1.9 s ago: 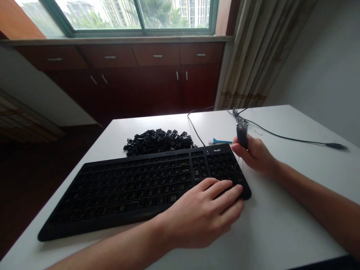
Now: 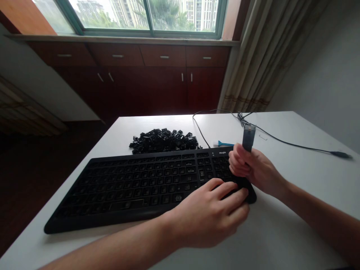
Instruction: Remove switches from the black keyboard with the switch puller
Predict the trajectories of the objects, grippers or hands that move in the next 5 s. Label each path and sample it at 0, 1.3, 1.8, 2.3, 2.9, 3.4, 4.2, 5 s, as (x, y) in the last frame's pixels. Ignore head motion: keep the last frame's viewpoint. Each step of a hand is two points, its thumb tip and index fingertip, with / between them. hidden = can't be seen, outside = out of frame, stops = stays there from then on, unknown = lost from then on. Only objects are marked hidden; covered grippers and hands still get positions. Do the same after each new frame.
black switch puller tool: (247, 143) hidden (229, 193) (230, 176) (226, 162) (251, 209) (254, 138) (251, 142)

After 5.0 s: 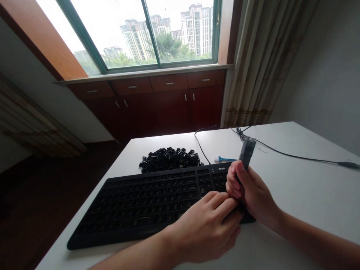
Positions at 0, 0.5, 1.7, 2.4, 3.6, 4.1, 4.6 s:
black switch puller tool: (245, 158) (255, 142) (242, 149) (244, 152) stops
small blue cleaning brush: (227, 160) (227, 160) (227, 160) (227, 160) hidden hidden (161, 168)
black keyboard: (164, 202) (164, 202) (177, 199) (204, 206) (216, 203) stops
black keycap: hidden (205, 158) (200, 166) (200, 166) (200, 166) (200, 166) hidden
left hand: (242, 230)/(243, 217) (209, 178)/(207, 170) (102, 222)/(97, 205) (115, 258)/(116, 220) (139, 257)/(122, 204) (142, 256)/(132, 191) (141, 165)/(143, 164)
right hand: (238, 164)/(236, 181) (246, 148)/(243, 154) (246, 158)/(246, 152) (286, 202)/(281, 188) unknown

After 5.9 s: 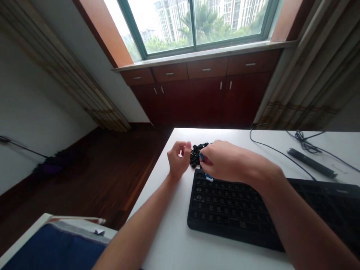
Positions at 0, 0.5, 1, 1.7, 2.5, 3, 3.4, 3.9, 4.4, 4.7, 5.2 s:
small blue cleaning brush: (205, 168) (203, 172) (200, 177) (214, 174) (200, 178) (221, 182) (225, 184) (212, 185) (216, 183) (224, 186) (211, 185)
left hand: (188, 146)/(189, 150) (202, 157)/(195, 163) (200, 163)/(192, 166) (205, 161)/(198, 165) (199, 165)/(191, 171) (202, 163)/(192, 171) (201, 162)/(192, 170) (200, 163)/(192, 170) stops

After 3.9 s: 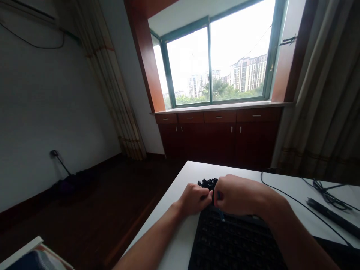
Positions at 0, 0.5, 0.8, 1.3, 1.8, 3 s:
small blue cleaning brush: (220, 211) (224, 210) (232, 215) (219, 211) (208, 208) (207, 205)
right hand: (222, 204)/(223, 207) (226, 205)/(226, 206) (229, 202)/(228, 201) (219, 204)/(221, 206) (209, 204)/(213, 207) (211, 202)/(212, 207)

